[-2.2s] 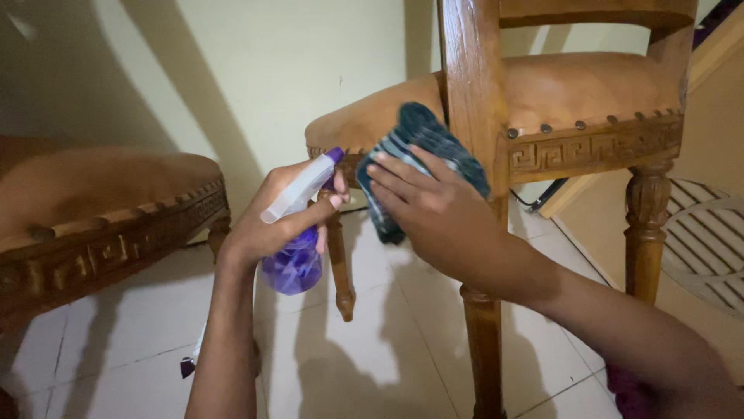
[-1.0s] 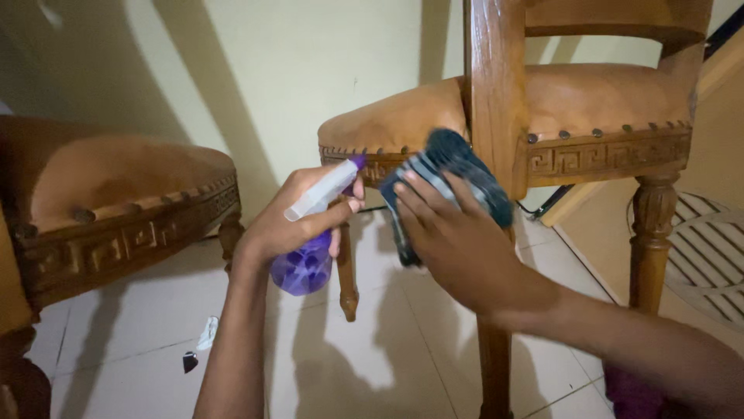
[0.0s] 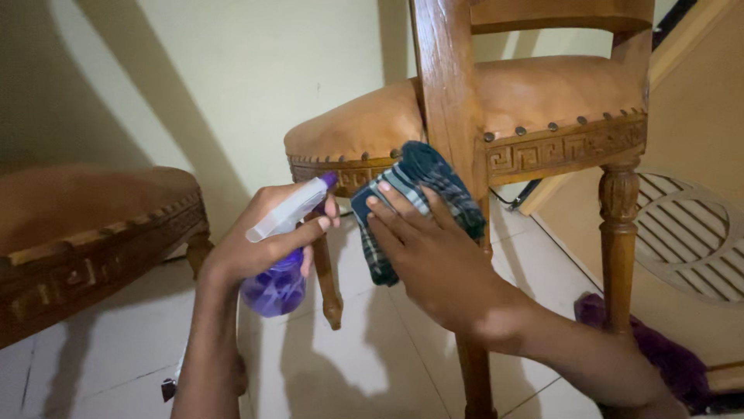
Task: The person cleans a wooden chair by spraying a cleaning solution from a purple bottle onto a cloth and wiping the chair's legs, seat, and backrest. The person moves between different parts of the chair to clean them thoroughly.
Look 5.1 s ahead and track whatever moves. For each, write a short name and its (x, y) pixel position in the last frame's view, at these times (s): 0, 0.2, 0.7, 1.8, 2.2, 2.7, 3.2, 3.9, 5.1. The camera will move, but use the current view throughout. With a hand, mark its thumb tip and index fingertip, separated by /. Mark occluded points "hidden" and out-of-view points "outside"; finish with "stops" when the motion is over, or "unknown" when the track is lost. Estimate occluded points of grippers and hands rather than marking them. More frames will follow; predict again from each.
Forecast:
purple spray bottle: (279, 263) (282, 265) (278, 262) (277, 266) (309, 262) (312, 265) (312, 266) (291, 255) (249, 257)
dark green plaid cloth: (414, 190) (405, 162) (401, 168) (460, 182) (457, 162) (425, 168) (430, 166) (490, 155) (354, 175)
left hand: (327, 226)/(331, 222) (329, 228)/(335, 220) (328, 227)/(331, 218) (327, 228)/(333, 222) (355, 231)/(366, 225) (374, 230)/(372, 232) (373, 230)/(373, 229) (340, 220)/(346, 212) (290, 225)/(292, 219)
right hand: (410, 264)/(373, 214) (401, 225)/(362, 185) (384, 222)/(357, 188) (466, 235)/(407, 205) (496, 141)/(475, 126) (461, 140)/(436, 125) (466, 136)/(438, 121) (434, 196)/(455, 153) (361, 238)/(338, 206)

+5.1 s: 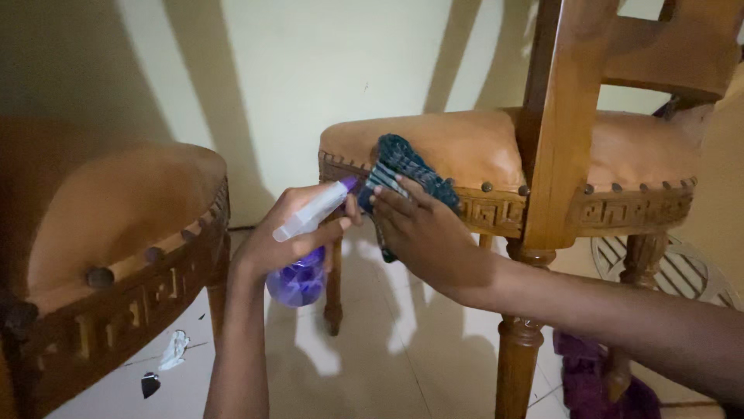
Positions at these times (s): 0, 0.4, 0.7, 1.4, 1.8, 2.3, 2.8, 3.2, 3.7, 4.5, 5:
purple spray bottle: (301, 260) (301, 257) (302, 260) (311, 260) (312, 262) (330, 264) (403, 250) (431, 234) (430, 245) (443, 258) (417, 256)
dark green plaid cloth: (401, 177) (393, 181) (387, 178) (384, 172) (413, 198) (432, 207) (463, 167) (491, 146) (512, 118) (475, 144) (474, 129)
left hand: (347, 229)/(349, 223) (348, 226)/(350, 219) (352, 228)/(352, 222) (355, 230)/(359, 222) (359, 226)/(360, 220) (366, 232)/(369, 220) (438, 209)/(434, 148) (463, 190)/(450, 127) (448, 203)/(426, 139) (470, 204)/(466, 205) (460, 197)/(454, 200)
right hand: (402, 243)/(379, 207) (388, 241)/(379, 216) (385, 242)/(365, 204) (367, 229)/(362, 202) (409, 260)/(389, 221) (440, 235)/(421, 195) (501, 145)/(478, 134) (537, 122)/(491, 114) (568, 97)/(520, 76) (521, 118)/(480, 105) (527, 106)/(477, 93)

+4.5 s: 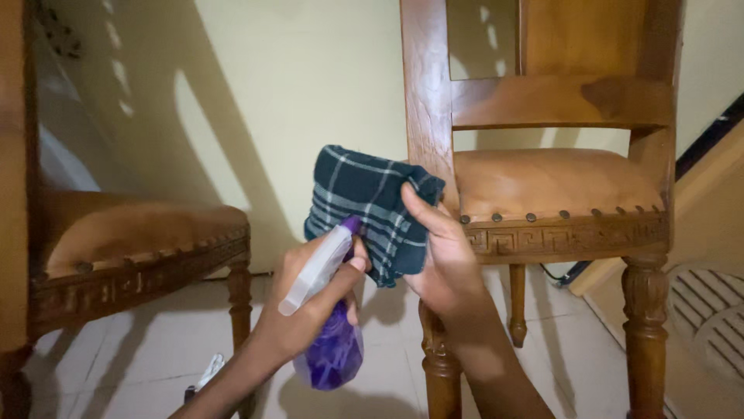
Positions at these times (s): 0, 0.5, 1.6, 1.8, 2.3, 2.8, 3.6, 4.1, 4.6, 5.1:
purple spray bottle: (330, 320) (298, 318) (225, 275) (234, 289) (243, 283) (239, 278) (236, 283) stops
dark green plaid cloth: (370, 209) (367, 196) (265, 221) (324, 230) (323, 213) (321, 214) (324, 225) (319, 224) (321, 224) (324, 217)
left hand: (361, 267)/(363, 267) (347, 260)/(346, 263) (238, 217)/(239, 213) (254, 230)/(255, 227) (263, 235)/(267, 233) (262, 228)/(263, 225) (262, 246)/(263, 242) (268, 242)/(267, 242) (270, 241)/(269, 239) (264, 236)/(266, 231)
right hand: (410, 183)/(375, 174) (413, 172)/(369, 164) (292, 227)/(259, 195) (329, 291)/(322, 277) (308, 281)/(315, 254) (303, 270)/(305, 261) (316, 281)/(311, 258) (305, 280)/(302, 268) (305, 284)/(306, 264) (314, 290)/(314, 257)

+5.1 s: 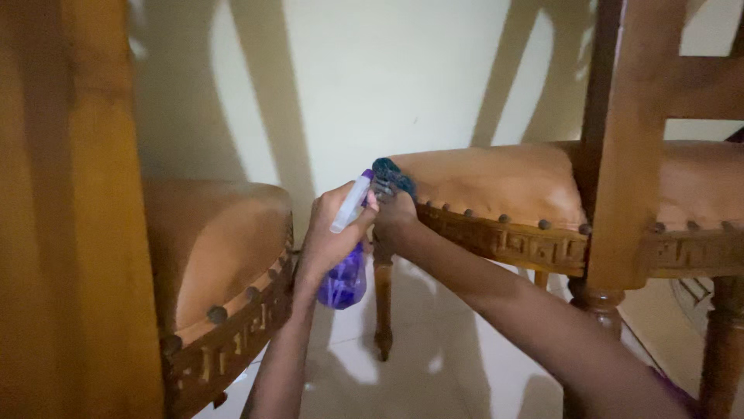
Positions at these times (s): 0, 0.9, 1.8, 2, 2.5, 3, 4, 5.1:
purple spray bottle: (345, 260) (345, 261) (400, 290) (417, 311) (440, 306) (487, 274) (509, 340) (517, 350)
dark green plaid cloth: (392, 179) (403, 193) (511, 243) (505, 265) (458, 187) (454, 193) (439, 227) (431, 253)
left hand: (374, 204)/(374, 198) (374, 208)/(377, 205) (442, 255)/(453, 234) (462, 272)/(475, 247) (459, 228)/(460, 221) (521, 320)/(488, 192) (382, 184)/(454, 194) (439, 238)/(421, 210)
right hand: (387, 260)/(378, 223) (407, 258)/(411, 251) (530, 246)/(509, 245) (523, 236)/(498, 222) (428, 359)/(479, 214) (450, 282)/(461, 215) (521, 271)/(467, 251) (521, 320)/(467, 240)

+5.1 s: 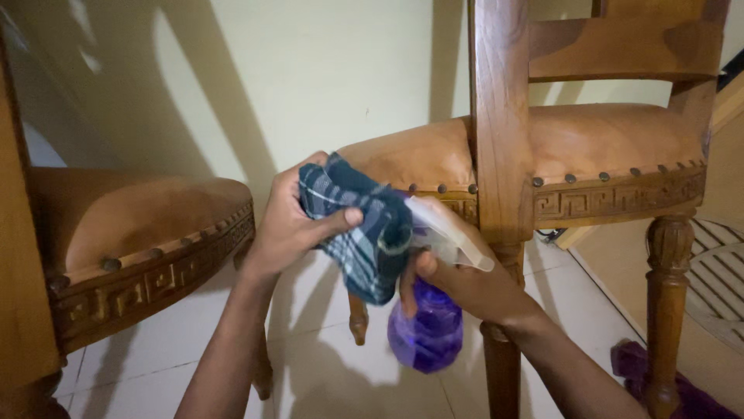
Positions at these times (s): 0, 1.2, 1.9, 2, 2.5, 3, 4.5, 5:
purple spray bottle: (428, 293) (451, 268) (449, 277) (448, 278) (445, 293) (436, 286) (335, 299) (339, 278)
dark green plaid cloth: (360, 227) (407, 211) (333, 163) (329, 156) (361, 173) (325, 168) (321, 179) (339, 194)
left hand: (363, 212)/(350, 192) (416, 248)/(380, 178) (328, 175)/(333, 153) (324, 173)/(308, 142) (353, 181)/(375, 174) (324, 182)/(318, 164) (333, 186)/(334, 189) (349, 203)/(351, 198)
right hand: (414, 260)/(388, 212) (450, 195)/(443, 186) (428, 232)/(429, 192) (425, 234)/(426, 194) (419, 229)/(398, 238) (425, 228)/(399, 225) (344, 281)/(344, 269) (343, 251)/(344, 244)

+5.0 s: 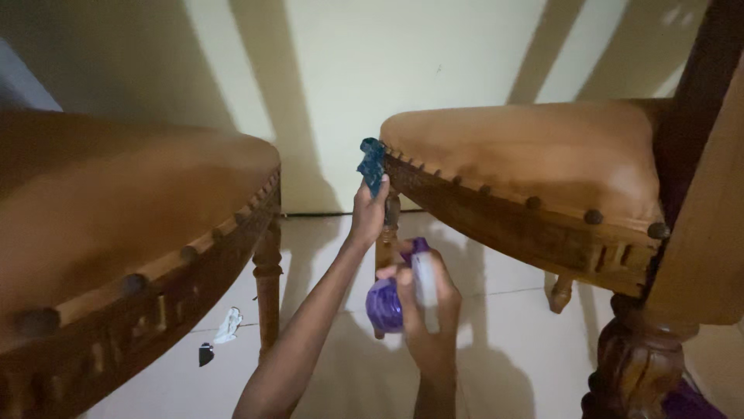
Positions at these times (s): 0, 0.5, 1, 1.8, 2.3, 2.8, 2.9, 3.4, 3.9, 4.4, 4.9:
purple spray bottle: (395, 298) (380, 313) (394, 309) (389, 312) (385, 314) (382, 301) (383, 305) (382, 310) (395, 314) (418, 356) (429, 364)
dark green plaid cloth: (372, 163) (362, 173) (368, 189) (362, 170) (346, 151) (362, 165) (358, 163) (353, 176) (374, 254) (364, 253) (398, 269)
left hand: (385, 177)/(385, 168) (370, 173)/(381, 169) (374, 182)/(386, 189) (364, 160)/(383, 170) (352, 156)/(364, 176) (369, 168)/(375, 180) (366, 166)/(370, 183) (353, 171)/(366, 177) (375, 244)/(376, 239) (363, 242)/(365, 234) (386, 258)/(394, 252)
right hand: (404, 264)/(399, 248) (387, 276)/(383, 257) (408, 277)/(396, 261) (403, 289)/(389, 269) (399, 283)/(387, 269) (395, 265)/(385, 255) (396, 268)/(385, 257) (398, 274)/(386, 262) (411, 279)/(398, 271) (424, 313)/(407, 308) (425, 306)/(409, 319)

